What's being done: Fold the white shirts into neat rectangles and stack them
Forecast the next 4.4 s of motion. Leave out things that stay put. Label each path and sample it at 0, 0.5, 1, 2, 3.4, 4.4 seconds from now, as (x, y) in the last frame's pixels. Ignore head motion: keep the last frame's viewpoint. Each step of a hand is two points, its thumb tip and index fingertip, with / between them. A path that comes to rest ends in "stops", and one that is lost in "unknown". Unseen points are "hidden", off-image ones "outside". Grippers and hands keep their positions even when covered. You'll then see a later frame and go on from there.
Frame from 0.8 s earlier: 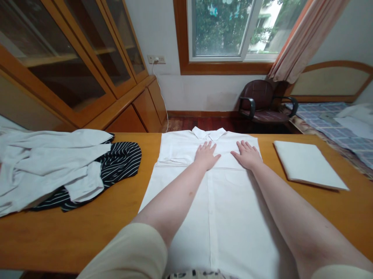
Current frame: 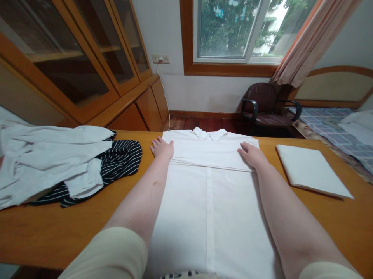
white collared shirt: (210, 194) (211, 192) (210, 194) (209, 202) stops
left hand: (171, 141)/(159, 137) (168, 143)/(164, 132) (168, 146)/(165, 146) (153, 173)/(153, 168) (156, 156)/(156, 162) (164, 162)/(163, 151)
right hand: (240, 148)/(242, 144) (254, 147)/(257, 146) (252, 146)/(253, 147) unknown

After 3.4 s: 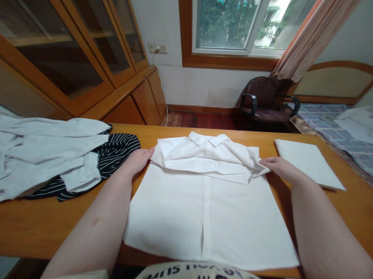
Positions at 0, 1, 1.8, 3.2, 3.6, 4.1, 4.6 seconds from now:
left hand: (154, 150)/(155, 155) (163, 155)/(162, 145) unknown
right hand: (260, 162)/(264, 166) (255, 160)/(258, 158) (261, 157)/(257, 165) (260, 164)/(262, 172) (259, 167)/(265, 173) (259, 164)/(261, 160) (255, 179)/(246, 161)

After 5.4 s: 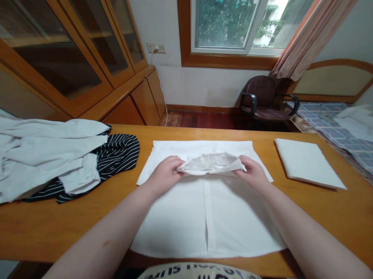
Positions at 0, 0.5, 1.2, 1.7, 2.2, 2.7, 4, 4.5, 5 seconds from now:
white collared shirt: (207, 194) (207, 194) (207, 194) (206, 191) (205, 179) (206, 177) (206, 177) stops
left hand: (184, 172)/(187, 172) (182, 180)/(183, 178) (192, 183)/(195, 166) (172, 160)/(171, 148) (177, 148)/(175, 141) (183, 142)/(176, 134) (173, 139)/(166, 132) unknown
right hand: (231, 169)/(231, 169) (237, 175)/(234, 173) (212, 196)/(208, 170) (226, 169)/(227, 155) (222, 154)/(226, 143) (223, 141)/(230, 133) (224, 142)/(229, 133) (224, 141)/(230, 133) (216, 138)/(220, 133)

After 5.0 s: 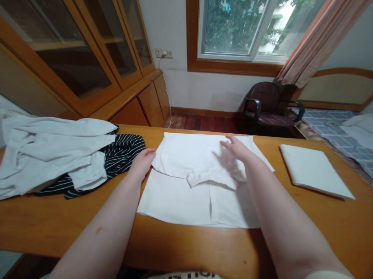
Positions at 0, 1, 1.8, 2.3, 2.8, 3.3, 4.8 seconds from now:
left hand: (155, 154)/(155, 150) (165, 154)/(166, 156) (165, 147)/(165, 147) (166, 145)/(165, 144) (168, 143)/(166, 142) (166, 164)/(162, 161) (171, 133)/(168, 127)
right hand: (221, 141)/(225, 136) (174, 169)/(169, 162) (170, 173)/(165, 166) (168, 173)/(165, 167) (167, 176)/(164, 167) (165, 180)/(163, 165) (166, 183)/(161, 174)

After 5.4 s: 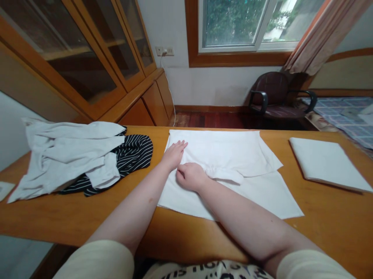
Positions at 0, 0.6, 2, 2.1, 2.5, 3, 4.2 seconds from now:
white collared shirt: (221, 172) (217, 173) (212, 174) stops
left hand: (183, 151)/(187, 144) (188, 153)/(188, 143) (257, 140)/(265, 139) (257, 140)/(265, 140) (255, 139)/(263, 137) (260, 142)/(266, 143) (259, 145)/(263, 148)
right hand: (178, 173)/(180, 174) (255, 156)/(257, 150) (281, 160)/(278, 158) (281, 160)/(277, 158) (280, 157)/(276, 154) (271, 157)/(270, 152) (265, 156)/(269, 153)

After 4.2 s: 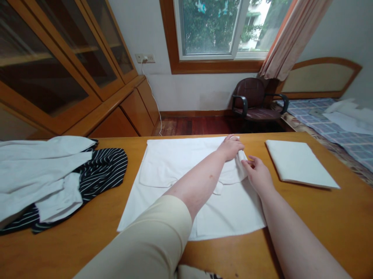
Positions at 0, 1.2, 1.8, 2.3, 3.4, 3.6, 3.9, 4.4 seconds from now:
left hand: (238, 149)/(242, 152) (246, 156)/(245, 158) (241, 147)/(244, 147) unknown
right hand: (243, 161)/(247, 157) (246, 162)/(245, 162) (249, 161)/(246, 168) (250, 164)/(252, 159) (227, 178)/(239, 165) (230, 178)/(243, 175) (232, 165)/(238, 154) (224, 170)/(227, 157)

